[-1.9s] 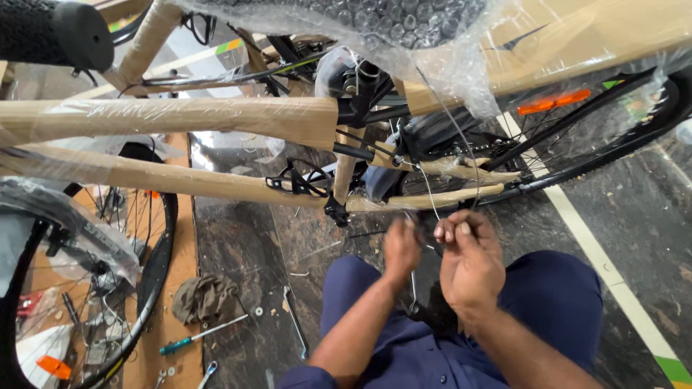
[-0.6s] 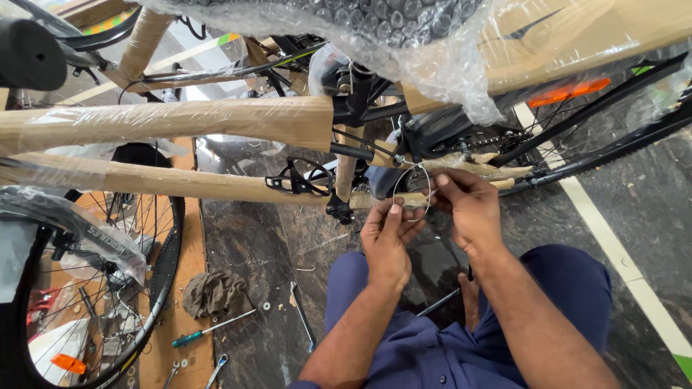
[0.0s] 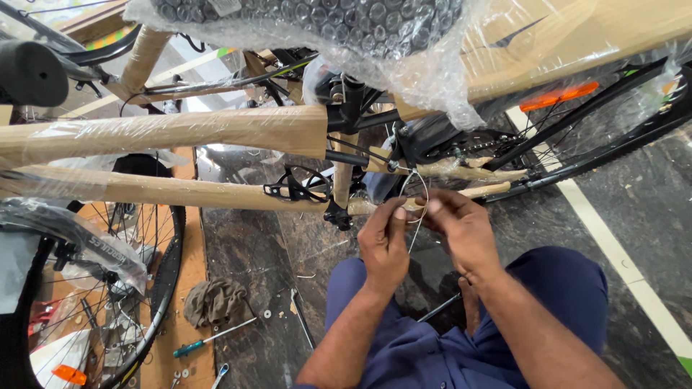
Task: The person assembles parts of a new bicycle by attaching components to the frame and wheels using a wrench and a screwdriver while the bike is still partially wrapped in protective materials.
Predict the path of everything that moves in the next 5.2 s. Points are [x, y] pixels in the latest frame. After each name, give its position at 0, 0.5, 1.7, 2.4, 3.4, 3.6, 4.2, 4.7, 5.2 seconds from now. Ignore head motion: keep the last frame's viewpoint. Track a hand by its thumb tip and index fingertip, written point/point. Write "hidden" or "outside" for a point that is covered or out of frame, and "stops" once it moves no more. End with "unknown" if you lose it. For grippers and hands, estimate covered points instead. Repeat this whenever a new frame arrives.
thin silver brake cable: [424, 203] [423, 186] [432, 217] [437, 196] [426, 194] [432, 194] [428, 187] [443, 182] [441, 170]
left hand: [398, 208]/[402, 197] [414, 179]/[413, 171] [422, 186]/[421, 187] [423, 186]/[419, 186] [415, 185]/[425, 181] [420, 190]/[430, 187] [384, 192]/[389, 192] [432, 194]/[444, 181] [437, 185]/[421, 176]
right hand: [432, 203]/[427, 194] [439, 278]/[433, 271] [448, 184]/[454, 183] [453, 149]/[453, 142] [435, 177]/[422, 164] [429, 176]/[427, 166] [443, 173]/[443, 160] [456, 175]/[451, 161] [445, 193]/[441, 182]

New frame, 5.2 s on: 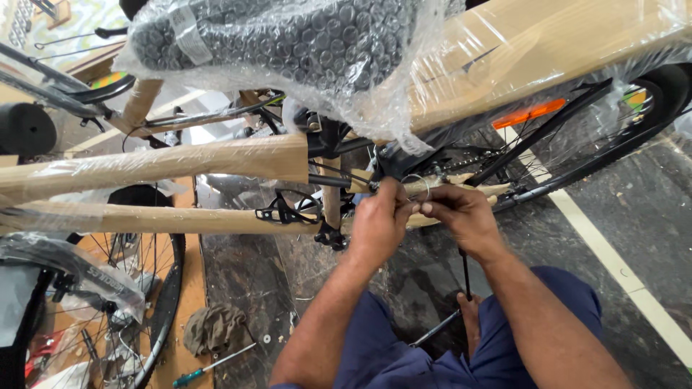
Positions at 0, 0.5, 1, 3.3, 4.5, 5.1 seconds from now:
bicycle wrapped in cardboard and plastic: [310, 165] [310, 165] [310, 165] [108, 75] [284, 137] [306, 144]
left hand: [414, 201]/[398, 193] [402, 177]/[412, 170] [404, 182]/[414, 173] outside [587, 164]/[583, 194] [656, 37]/[642, 89]
right hand: [425, 208]/[422, 198] [436, 201]/[435, 195] [421, 185]/[441, 179] [462, 38]/[471, 33] outside outside

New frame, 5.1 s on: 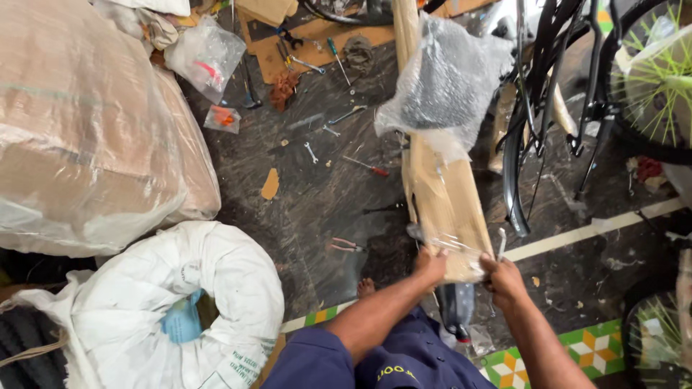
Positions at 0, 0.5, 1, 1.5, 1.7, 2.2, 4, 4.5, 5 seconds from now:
bicycle wrapped in cardboard and plastic: [424, 108] [367, 107] [338, 92] [342, 84] [336, 87] [350, 102] [329, 221] [299, 167] [273, 111]
silver combination wrench: [501, 244] [357, 261] [477, 194] outside outside hidden hidden outside outside
left hand: [450, 246]/[436, 247] [317, 237]/[309, 244] [273, 226]/[265, 234] [273, 174]/[270, 191] [270, 157]/[271, 174] [320, 137]/[324, 162] [326, 324]/[348, 327] [238, 86]/[232, 108] [183, 75]/[202, 87]
right hand: [483, 255]/[482, 262] [344, 265]/[343, 271] [473, 206]/[474, 209] [483, 7]/[490, 8] outside outside outside outside outside

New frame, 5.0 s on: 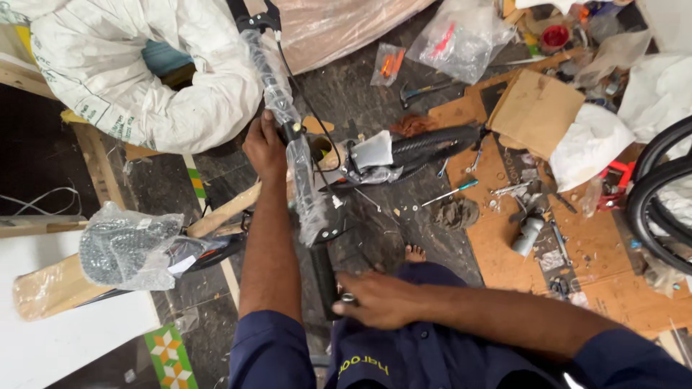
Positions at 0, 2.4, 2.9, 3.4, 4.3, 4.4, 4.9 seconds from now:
bicycle wrapped in cardboard and plastic: [238, 211] hidden [278, 214] stops
silver combination wrench: [346, 298] [390, 197] [402, 174] [389, 178] [362, 190] [364, 193] [368, 199]
right hand: [339, 304]/[341, 286] [389, 202]/[385, 205] [397, 177]/[390, 174] [384, 183]/[378, 180] [365, 197]/[365, 192] [370, 206]/[368, 201] [365, 203]/[372, 201]

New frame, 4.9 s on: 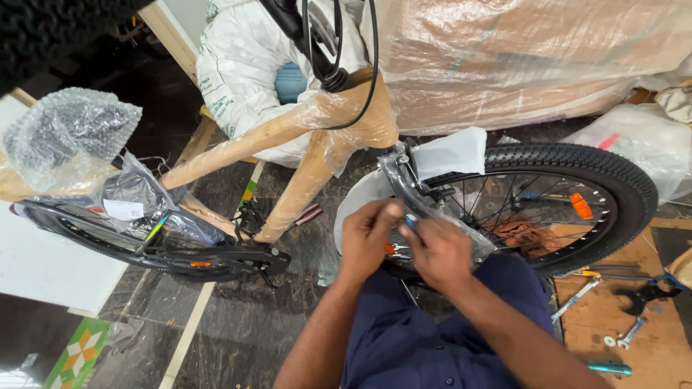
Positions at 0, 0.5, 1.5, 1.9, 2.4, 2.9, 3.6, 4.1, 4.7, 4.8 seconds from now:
silver combination wrench: [411, 223] [414, 221] [392, 252] [414, 231] [423, 267] [465, 204] [445, 164] [435, 154] stops
left hand: [389, 203]/[395, 203] [411, 193]/[402, 182] [401, 190]/[404, 187] [413, 191]/[408, 179] [412, 189]/[413, 185] [394, 162]/[386, 160] [351, 128]/[355, 131] [409, 152]/[400, 149] stops
right hand: [402, 228]/[416, 231] [413, 242]/[417, 233] [388, 276]/[379, 260] [412, 241]/[403, 237] [421, 292]/[417, 286] [440, 208]/[438, 199] [421, 166]/[424, 156] [406, 168]/[407, 157] stops

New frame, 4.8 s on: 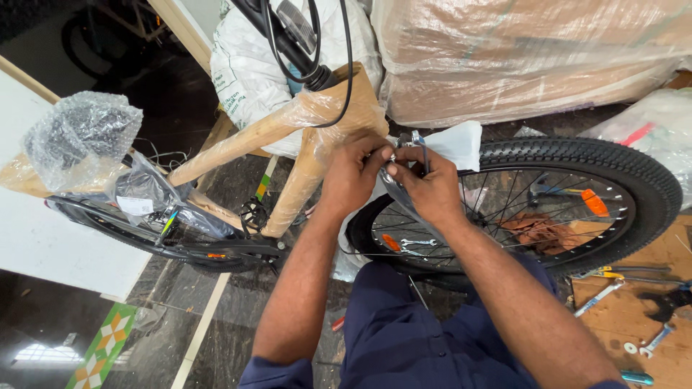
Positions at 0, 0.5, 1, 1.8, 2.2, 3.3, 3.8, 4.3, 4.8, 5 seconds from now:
silver combination wrench: [423, 152] [489, 150] [453, 196] [470, 233] [456, 224] [480, 223] [448, 215] stops
left hand: [389, 148]/[383, 149] [387, 155]/[383, 148] [386, 199]/[406, 193] [417, 188]/[448, 191] [414, 192]/[428, 197] [414, 193]/[429, 207] [410, 191]/[425, 197] [412, 192]/[428, 195] [415, 192]/[425, 194] [415, 191]/[423, 190]
right hand: [390, 167]/[395, 156] [462, 157]/[448, 162] [431, 203]/[436, 205] [447, 217]/[448, 225] [441, 216]/[446, 220] [434, 203]/[447, 205] [434, 201]/[440, 195] stops

